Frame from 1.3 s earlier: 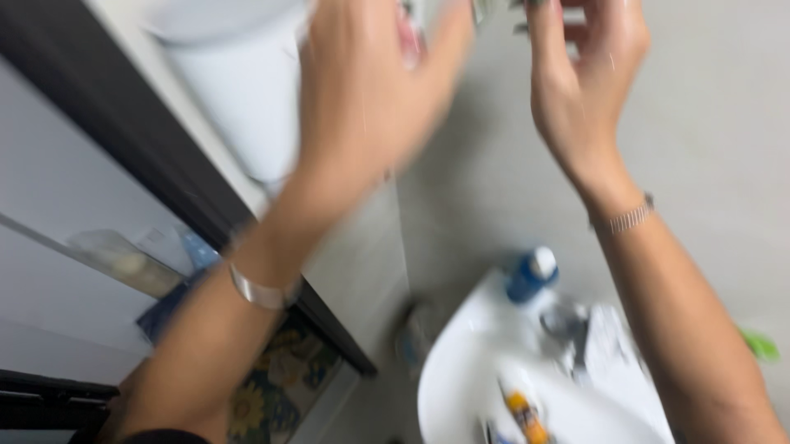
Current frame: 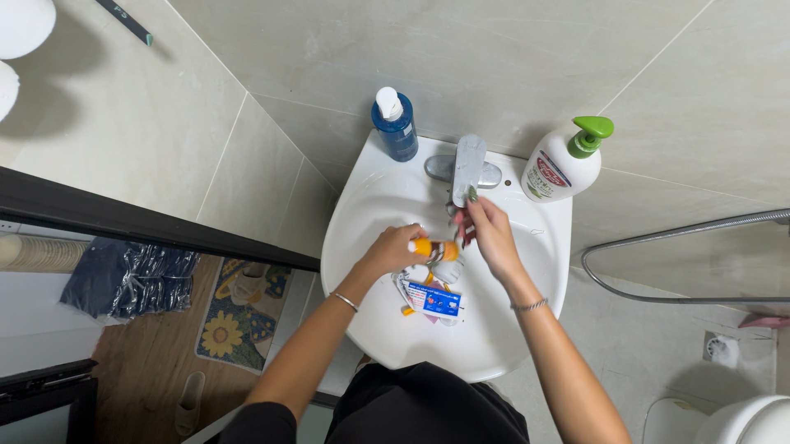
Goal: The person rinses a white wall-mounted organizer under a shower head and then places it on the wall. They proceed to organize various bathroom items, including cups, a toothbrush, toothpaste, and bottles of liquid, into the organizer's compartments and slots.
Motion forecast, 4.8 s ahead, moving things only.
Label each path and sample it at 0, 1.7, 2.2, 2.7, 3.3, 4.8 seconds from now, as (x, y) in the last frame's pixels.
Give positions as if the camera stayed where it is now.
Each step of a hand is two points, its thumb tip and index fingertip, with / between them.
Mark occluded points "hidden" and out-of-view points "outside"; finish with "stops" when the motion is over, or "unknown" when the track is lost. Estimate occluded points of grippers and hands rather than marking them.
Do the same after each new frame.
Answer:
small orange povidone bottle: (433, 249) outside outside hidden hidden hidden
blue and white toothpaste tube: (434, 300) (434, 300) (434, 300) (434, 300) (439, 279) (417, 262)
bunch of yellow razors: (409, 310) (409, 310) (409, 310) (409, 310) (409, 310) (414, 289)
pink ribbed pad: hidden hidden hidden hidden (432, 294) (488, 318)

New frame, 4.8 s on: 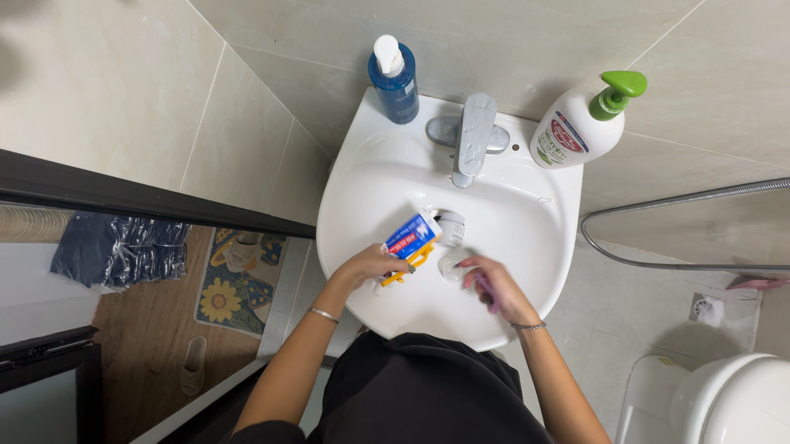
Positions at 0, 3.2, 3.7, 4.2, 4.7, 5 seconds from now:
white jar with grey lid: (449, 228) hidden (459, 226) (455, 237) (434, 221) (449, 220)
bunch of yellow razors: (409, 264) (503, 196) (509, 245) (460, 270) (461, 227) (514, 225)
pink ribbed pad: (486, 291) hidden (483, 278) (459, 310) (475, 232) (507, 265)
right hand: (475, 260)/(462, 267) (488, 172)/(474, 169) (493, 238)/(485, 247) (442, 285)/(460, 263) (462, 195)/(444, 196) (497, 210)/(488, 221)

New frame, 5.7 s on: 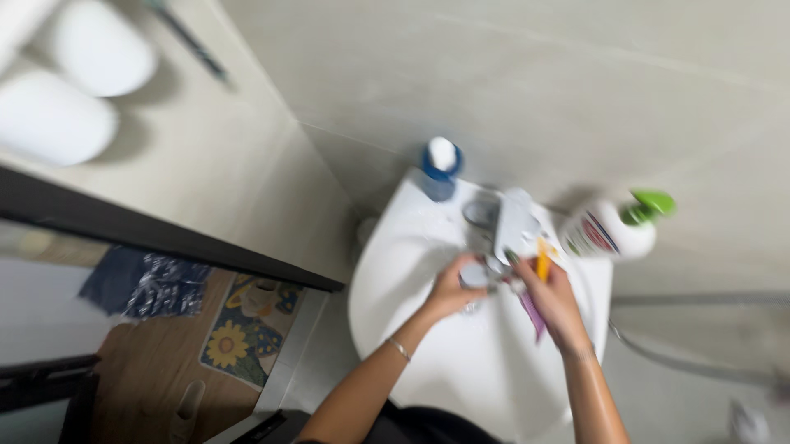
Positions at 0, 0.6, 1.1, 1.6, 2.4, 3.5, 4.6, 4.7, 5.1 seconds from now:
white jar with grey lid: (473, 275) (439, 294) hidden hidden outside outside outside stops
small clear plastic container: hidden (279, 42) outside outside outside (234, 6) outside outside hidden
bunch of yellow razors: (542, 264) (308, 35) outside outside (236, 12) (258, 29) (326, 70) (326, 63) (311, 50)
pink ribbed pad: (533, 313) (358, 113) (248, 9) (319, 74) (302, 86) (320, 103) (349, 170) (347, 161) (342, 143)
left hand: (484, 293)/(480, 263) (448, 303)/(431, 288) (435, 281)/(435, 279) (393, 281)/(403, 273) outside outside outside outside outside
right hand: (520, 264)/(516, 268) (292, 0)/(249, 9) outside outside outside outside outside/(272, 52) outside/(271, 44) outside/(248, 13)

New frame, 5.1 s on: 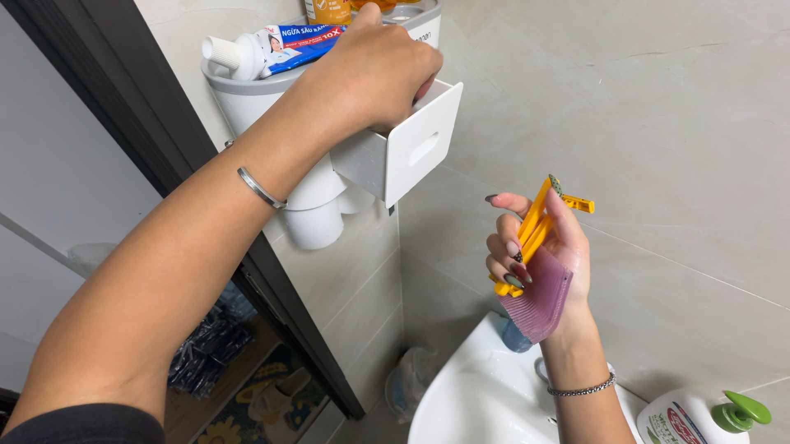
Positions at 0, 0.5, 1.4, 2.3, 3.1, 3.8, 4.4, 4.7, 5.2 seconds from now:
bunch of yellow razors: (532, 234) (552, 217) (509, 242) (647, 383) outside outside (562, 431) (569, 443) (541, 416)
pink ribbed pad: (539, 298) (511, 282) (421, 90) (569, 337) (529, 402) (518, 405) (501, 399) (513, 406) (514, 409)
pink ribbed pad: hidden hidden hidden hidden outside outside (539, 433) (544, 425) (528, 406)
left hand: (398, 100)/(407, 103) (515, 306)/(491, 252) (424, 55)/(417, 44) (561, 318)/(579, 292) (522, 390)/(528, 394) (510, 403)/(521, 395) (497, 393)/(505, 394) (514, 401)/(518, 395) (510, 393)/(516, 392)
right hand: (555, 193)/(498, 203) (574, 190)/(535, 198) (517, 206)/(486, 206) (604, 352)/(604, 356) (640, 443)/outside (598, 433)/(597, 406) (549, 421)/(545, 441) (550, 425)/(547, 424) (525, 413)/(521, 402)

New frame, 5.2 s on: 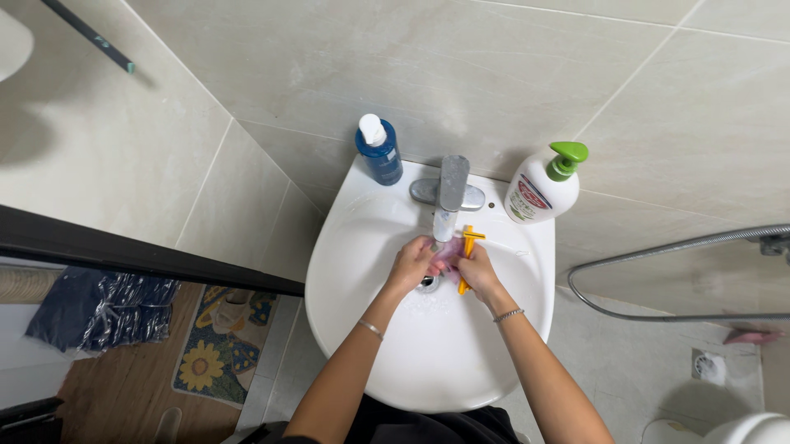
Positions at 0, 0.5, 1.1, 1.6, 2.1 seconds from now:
bunch of yellow razors: (467, 255) (471, 238) (481, 261) (469, 246) (476, 263)
right hand: (452, 258)/(447, 251) (462, 242)/(467, 251) (464, 257)/(458, 247) (459, 249)/(459, 261) (460, 257)/(455, 247)

